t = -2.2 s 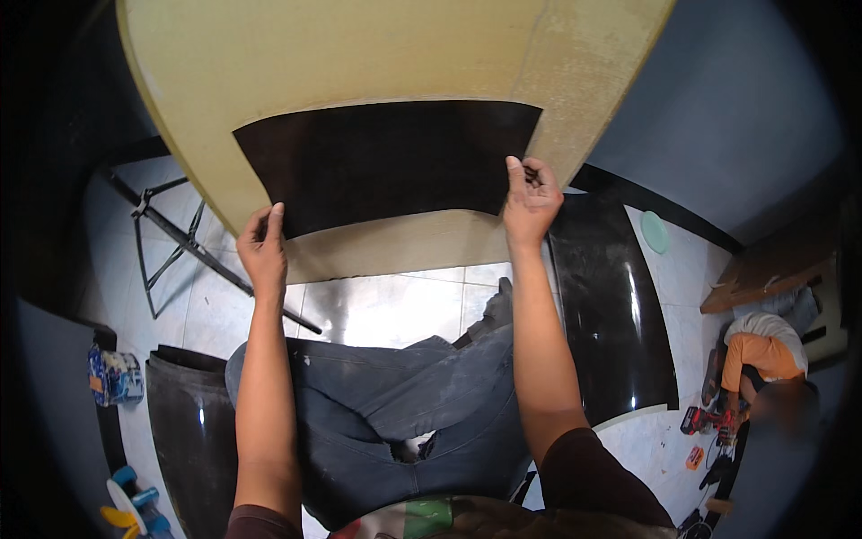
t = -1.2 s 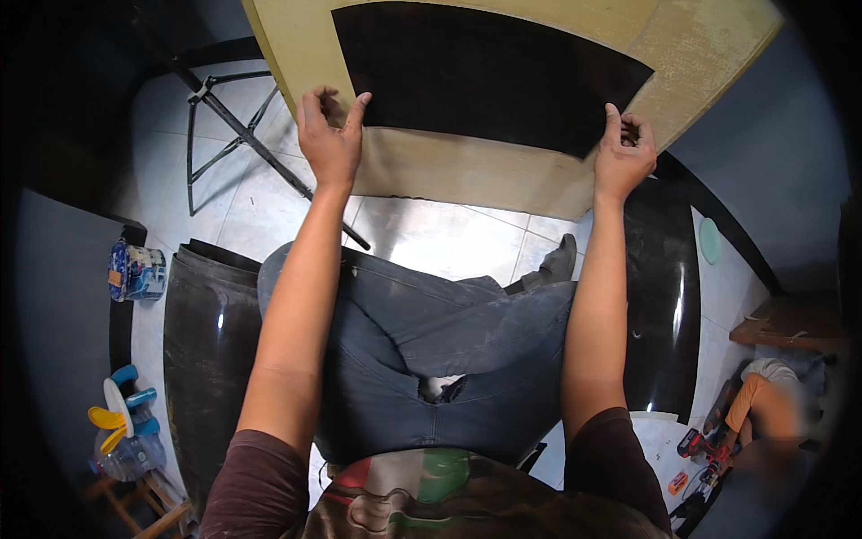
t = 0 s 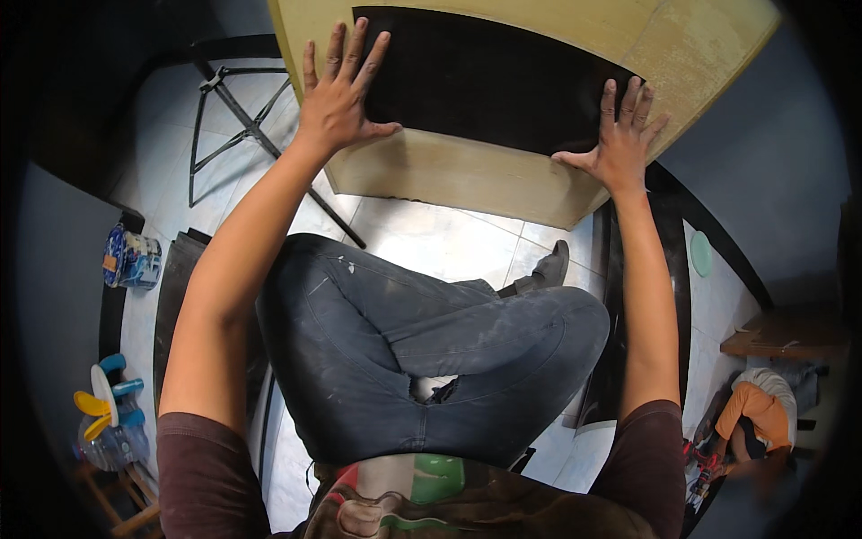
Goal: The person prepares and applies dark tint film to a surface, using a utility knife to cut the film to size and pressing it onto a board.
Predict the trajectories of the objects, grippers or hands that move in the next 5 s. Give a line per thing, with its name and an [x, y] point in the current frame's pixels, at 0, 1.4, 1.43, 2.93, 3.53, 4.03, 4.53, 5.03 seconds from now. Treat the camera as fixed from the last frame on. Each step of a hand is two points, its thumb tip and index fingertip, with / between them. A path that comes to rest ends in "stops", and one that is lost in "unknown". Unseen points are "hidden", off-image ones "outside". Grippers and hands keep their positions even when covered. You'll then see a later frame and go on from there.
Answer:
left hand: [402, 128]/[386, 33] [383, 128]/[376, 29] [383, 129]/[377, 29] [408, 125]/[365, 43] [404, 125]/[361, 41] [393, 115]/[371, 42] [396, 111]/[369, 32] [402, 112]/[373, 40]

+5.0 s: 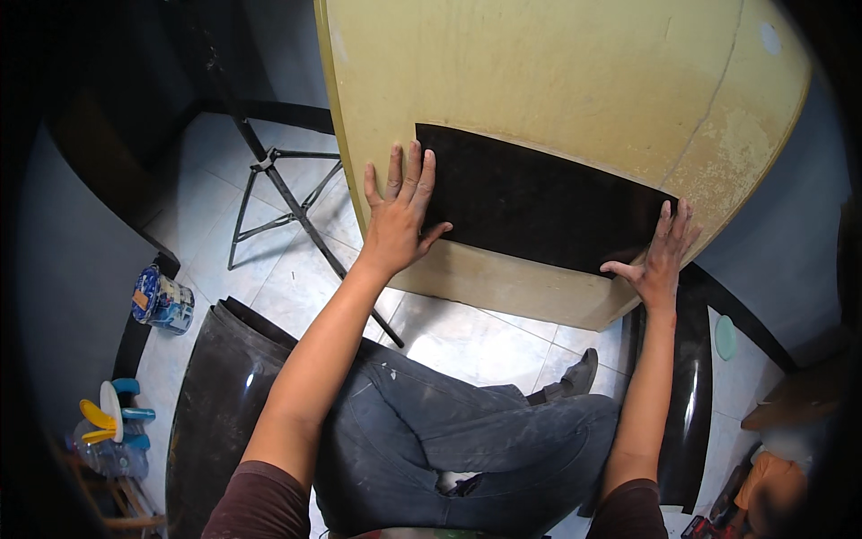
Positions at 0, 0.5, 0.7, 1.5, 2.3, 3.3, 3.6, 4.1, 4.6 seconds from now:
small dark glossy rectangular sheet: [541, 205] [544, 210] [541, 208] [536, 200] [544, 202] [552, 199] [555, 197] [546, 200] [566, 226]
left hand: [451, 226]/[429, 153] [454, 229]/[422, 151] [462, 231]/[416, 150] [428, 242]/[426, 150] [422, 230]/[450, 142] [454, 162]/[515, 134] [458, 159]/[518, 132] [452, 164]/[510, 135] [440, 219]/[410, 146]

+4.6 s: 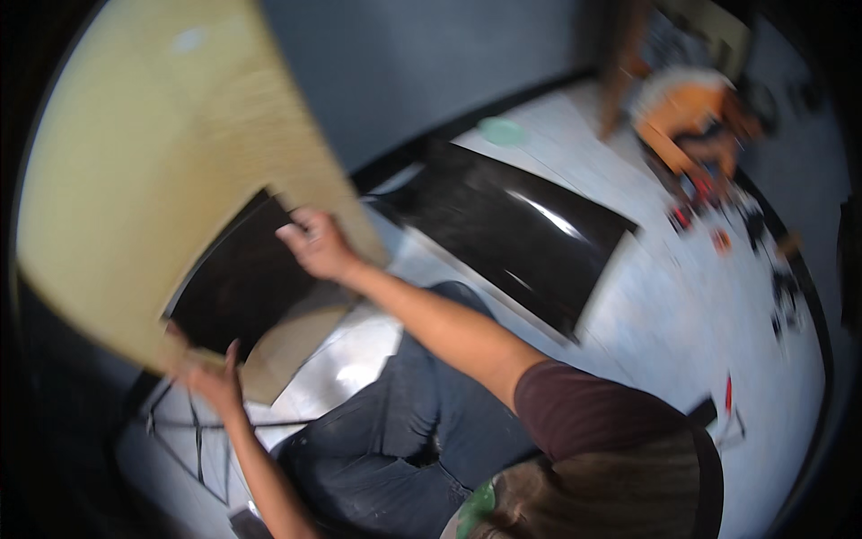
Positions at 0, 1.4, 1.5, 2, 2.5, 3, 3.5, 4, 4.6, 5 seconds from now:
small dark glossy rectangular sheet: [246, 280] [331, 316] [330, 318] [334, 312] [368, 337] [425, 357] [408, 347] [377, 357] [354, 388] [408, 405]
red utility knife: [729, 395] [729, 395] [729, 395] [729, 395] [729, 395] [729, 395] [724, 396] [738, 376] [460, 305] [480, 310]
long silver metal straightedge: hidden [574, 433] [569, 431] [584, 413] [586, 403] [591, 395] stops
left hand: [229, 347]/[172, 339] [330, 352]/[344, 341] [329, 354]/[343, 342] [333, 349]/[337, 342] [367, 369]/[376, 365] [420, 385]/[422, 389] [391, 376]/[389, 367] [377, 382]/[372, 376] [377, 420]/[379, 409] [490, 392]/[460, 358]
right hand: [280, 230]/[294, 228] [565, 463]/[578, 437] [559, 464]/[574, 438] [582, 435]/[595, 413] [587, 429]/[601, 407] [604, 347]/[611, 343] [716, 403]/[729, 407] [733, 378]/[736, 378] [448, 328]/[452, 322] [476, 337]/[480, 340]

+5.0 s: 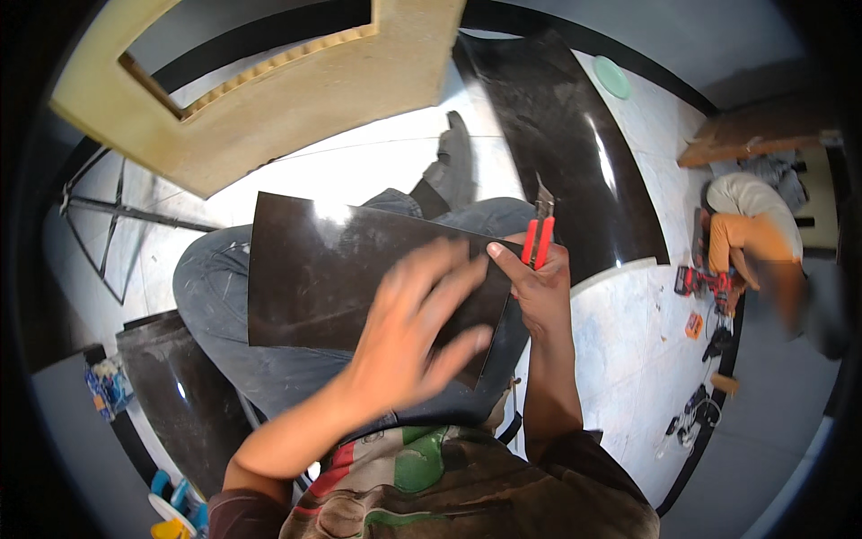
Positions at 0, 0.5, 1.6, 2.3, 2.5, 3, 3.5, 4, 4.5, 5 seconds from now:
small dark glossy rectangular sheet: [366, 280] [414, 288] [439, 295] [442, 293] [441, 294] [442, 293] stops
red utility knife: [539, 233] [599, 303] [571, 311] [576, 312] [577, 312] [578, 309] [583, 310] [579, 312] stops
left hand: [490, 335]/[479, 273] [539, 285]/[511, 255] [525, 277]/[514, 261] [532, 283]/[527, 266] [533, 283]/[528, 269] [531, 280]/[527, 269] [535, 282]/[528, 274] stops
right hand: [493, 247]/[494, 253] [577, 321]/[586, 293] [540, 356]/[555, 296] [552, 359]/[556, 296] [554, 361]/[557, 296] [554, 360]/[563, 294] [556, 349]/[560, 291] [551, 359]/[561, 295] [551, 361]/[561, 300] [548, 353]/[560, 294]

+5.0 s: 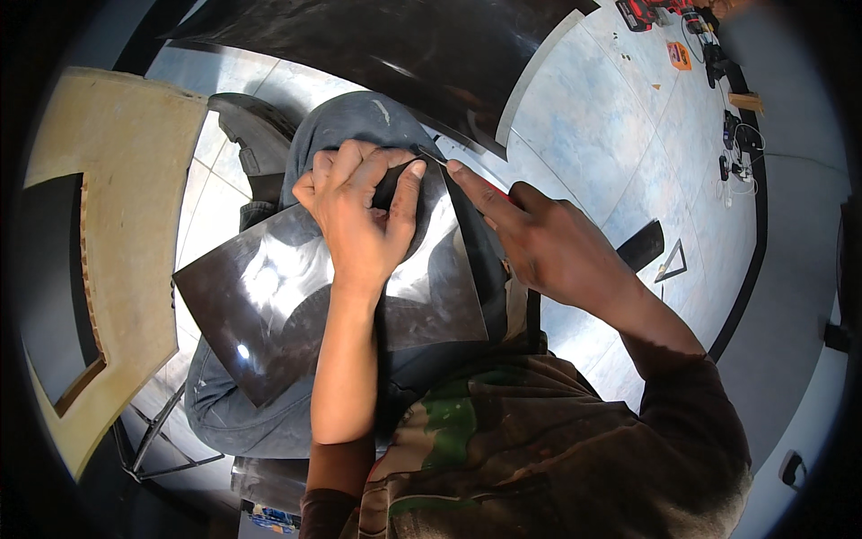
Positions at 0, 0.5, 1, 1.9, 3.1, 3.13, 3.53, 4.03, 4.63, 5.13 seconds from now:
red utility knife: [493, 190] [496, 192] [550, 172] [486, 175] [455, 172] [455, 172] [451, 169] [470, 154] [478, 137] [460, 104]
left hand: [420, 169]/[410, 163] [420, 169]/[411, 165] [402, 166]/[392, 163] [412, 175]/[409, 176] [406, 181]/[408, 182] [405, 180]/[408, 182] [405, 179]/[407, 179] [422, 193]/[417, 191] stops
right hand: [512, 233]/[461, 162] [507, 242]/[465, 170] [558, 220]/[556, 156] [483, 181]/[481, 189] [440, 195]/[449, 160] [440, 195]/[448, 160] [441, 188]/[443, 159] [480, 159]/[450, 152] [484, 149]/[451, 137] [445, 123]/[438, 123]

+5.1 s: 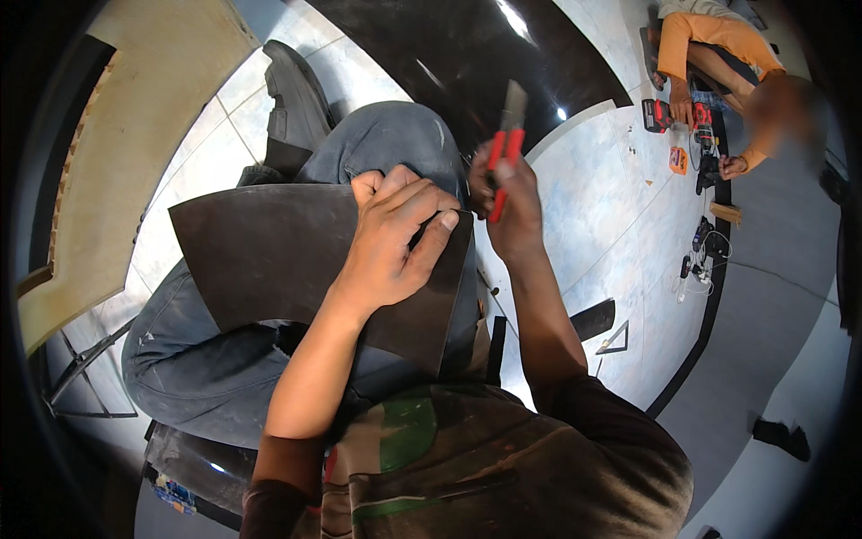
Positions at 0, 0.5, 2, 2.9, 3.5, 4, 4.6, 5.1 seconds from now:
small dark glossy rectangular sheet: [327, 267] [298, 197] [349, 232] [378, 233] [380, 237] [378, 237] [367, 238] [368, 233]
red utility knife: [505, 155] [545, 216] [521, 166] [481, 174] [479, 174] [479, 172] [484, 171] [487, 186]
left hand: [451, 219]/[450, 215] [326, 28]/[325, 43] [460, 155]/[456, 148] [447, 146]/[440, 140] [448, 148]/[441, 142] [449, 149]/[442, 144] [452, 165]/[445, 156] [447, 169]/[441, 157]
right hand: [490, 167]/[476, 163] [491, 236]/[488, 209] [513, 157]/[488, 152] [478, 180]/[468, 170] [478, 175]/[468, 174] [477, 176]/[463, 164] [488, 169]/[466, 160] [494, 188]/[466, 173]

